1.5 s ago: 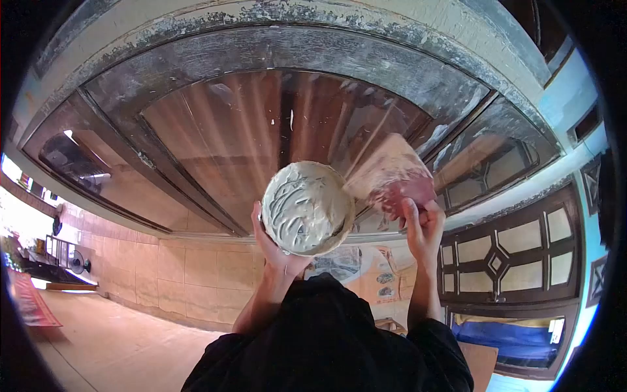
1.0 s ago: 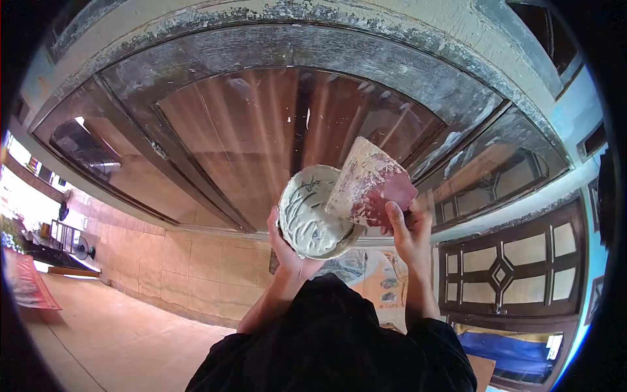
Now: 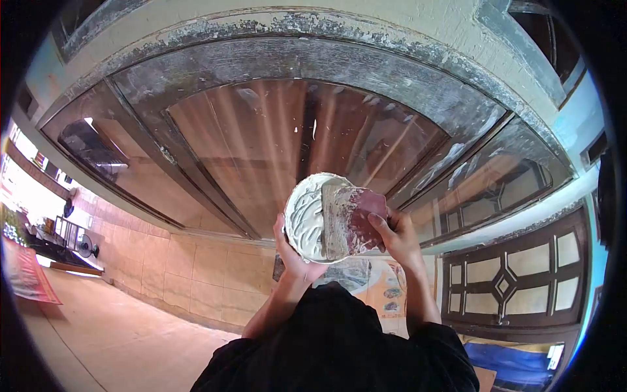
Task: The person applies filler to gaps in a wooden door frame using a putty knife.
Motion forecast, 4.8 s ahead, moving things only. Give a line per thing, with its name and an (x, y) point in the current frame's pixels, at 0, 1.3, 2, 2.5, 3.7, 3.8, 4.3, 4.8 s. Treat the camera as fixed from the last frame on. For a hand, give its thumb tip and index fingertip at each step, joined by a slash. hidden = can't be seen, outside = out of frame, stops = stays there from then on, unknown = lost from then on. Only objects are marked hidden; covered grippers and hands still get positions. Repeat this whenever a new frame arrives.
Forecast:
round bowl of filler: (323, 218) (320, 215) (328, 222) (341, 225) (345, 228) (342, 228) (334, 232) (311, 232)
wide red putty knife: (353, 220) (478, 145) (525, 105) (512, 112) (537, 121) (518, 132) (504, 139) (495, 128)
left hand: (276, 214)/(312, 194) (275, 209)/(307, 188) (284, 210)/(317, 194) (300, 212)/(333, 197) (305, 217)/(338, 200) (301, 218)/(333, 202) (293, 220)/(323, 203) (265, 227)/(295, 205)
right hand: (369, 215)/(365, 220) (495, 173)/(498, 155) (521, 128)/(517, 128) (512, 132)/(505, 131) (535, 143)/(531, 141) (518, 151)/(514, 149) (502, 157)/(496, 154) (496, 148)/(492, 143)

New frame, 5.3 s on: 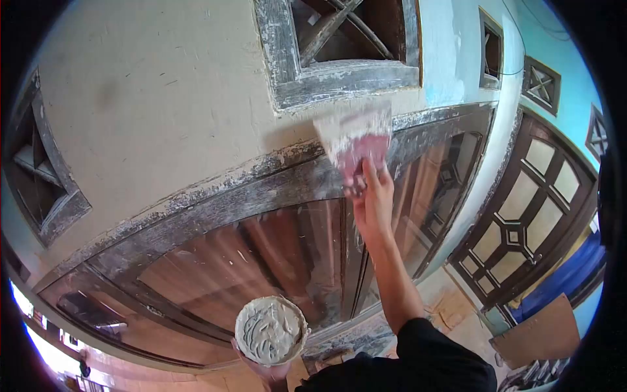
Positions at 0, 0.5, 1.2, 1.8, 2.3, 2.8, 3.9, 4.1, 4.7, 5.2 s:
round bowl of filler: (270, 331) (274, 328) (266, 331) (257, 335) (249, 341) (247, 347) (241, 349) stops
wide red putty knife: (356, 138) (332, 135) (315, 181) (239, 142) (223, 150) (184, 157) (157, 167) (195, 218) (204, 225) (201, 226)
left hand: (232, 339)/(251, 315) (236, 335)/(256, 311) (228, 341)/(248, 316) (221, 348)/(239, 322) (216, 355)/(231, 329) (214, 362)/(229, 336) (211, 364)/(224, 339) stops
right hand: (368, 158)/(362, 159) (345, 157)/(340, 157) (324, 195)/(321, 191) (254, 166)/(254, 158) (238, 178)/(238, 171) (197, 182)/(198, 176) (172, 196)/(172, 190) (206, 238)/(206, 232) (214, 242)/(212, 236) (212, 246)/(211, 240)

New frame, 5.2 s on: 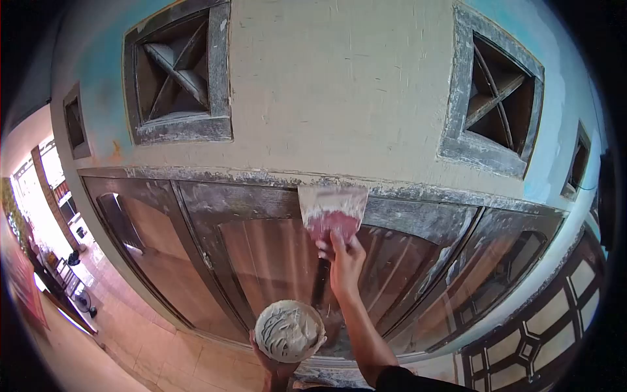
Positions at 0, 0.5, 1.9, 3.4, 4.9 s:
round bowl of filler: (289, 331) (291, 329) (275, 335) (263, 340) (257, 340)
wide red putty knife: (332, 212) (340, 208) (283, 172) (281, 212) (256, 202)
left hand: (250, 332)/(278, 314) (251, 328)/(280, 310) (239, 338)/(263, 321) (229, 344)/(252, 327) (223, 347)/(242, 329)
right hand: (335, 232)/(333, 227) (339, 230)/(337, 226) (285, 199)/(281, 194) (283, 232)/(278, 227) (257, 220)/(254, 218)

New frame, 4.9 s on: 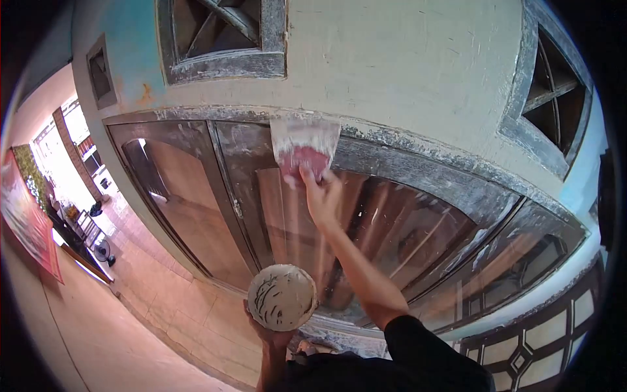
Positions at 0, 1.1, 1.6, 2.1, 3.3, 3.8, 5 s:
round bowl of filler: (282, 298) (266, 313) (265, 312) (346, 293) (367, 288) (366, 282) (327, 274)
wide red putty knife: (305, 147) (248, 122) (254, 152) (436, 257) (403, 278) (407, 281) (376, 256)
left hand: (246, 303)/(269, 285) (229, 321)/(253, 299) (230, 323)/(252, 301) (306, 290)/(336, 276) (336, 279)/(364, 269) (331, 271)/(360, 263) (281, 273)/(319, 253)
right hand: (304, 167)/(300, 164) (247, 144)/(243, 143) (255, 173)/(257, 166) (442, 274)/(443, 263) (421, 284)/(423, 279) (418, 296)/(422, 293) (394, 264)/(396, 267)

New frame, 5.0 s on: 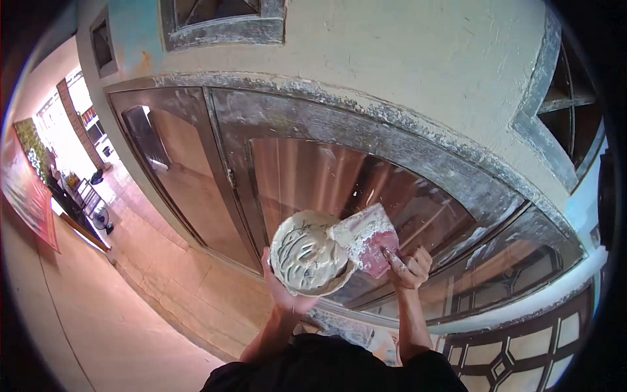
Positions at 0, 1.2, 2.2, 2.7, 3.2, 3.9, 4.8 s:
round bowl of filler: (312, 254) (267, 265) (234, 279) (228, 281) (221, 282) (231, 279) (231, 280)
wide red putty knife: (366, 240) (267, 162) (198, 105) (197, 97) (215, 79) (220, 95) (214, 76)
left hand: (265, 248)/(306, 231) (229, 270)/(255, 246) (201, 292)/(221, 265) (197, 295)/(217, 267) (191, 294)/(210, 267) (200, 291)/(219, 266) (197, 293)/(220, 265)
right hand: (385, 251)/(386, 255) (285, 176)/(291, 187) (205, 122)/(208, 129) (199, 112)/(197, 114) (208, 98)/(204, 98) (212, 113)/(209, 115) (207, 97)/(203, 98)

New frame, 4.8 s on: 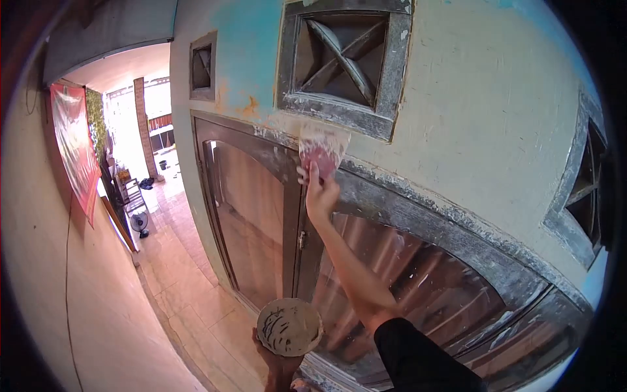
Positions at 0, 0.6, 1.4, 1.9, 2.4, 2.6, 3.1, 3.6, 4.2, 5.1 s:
round bowl of filler: (289, 327) (291, 328) (299, 327) (319, 326) (384, 332) (395, 335) (368, 325) (307, 327) (286, 329) (292, 332)
wide red putty knife: (322, 149) (319, 164) (351, 167) (417, 247) (435, 315) (438, 321) (447, 288) (341, 193) (350, 164) (346, 187)
left hand: (253, 330)/(281, 312) (254, 330)/(283, 313) (263, 327)/(292, 313) (286, 323)/(313, 311) (358, 316)/(385, 314) (372, 319)/(397, 318) (340, 316)/(368, 309) (274, 325)/(301, 312) (252, 330)/(278, 315) (256, 332)/(283, 317)
right hand: (313, 165)/(308, 165) (310, 179)/(306, 178) (345, 181)/(336, 183) (414, 267)/(407, 268) (446, 337)/(453, 317) (452, 335)/(458, 320) (440, 307)/(445, 295) (335, 211)/(330, 208) (339, 184)/(338, 185) (339, 206)/(333, 213)

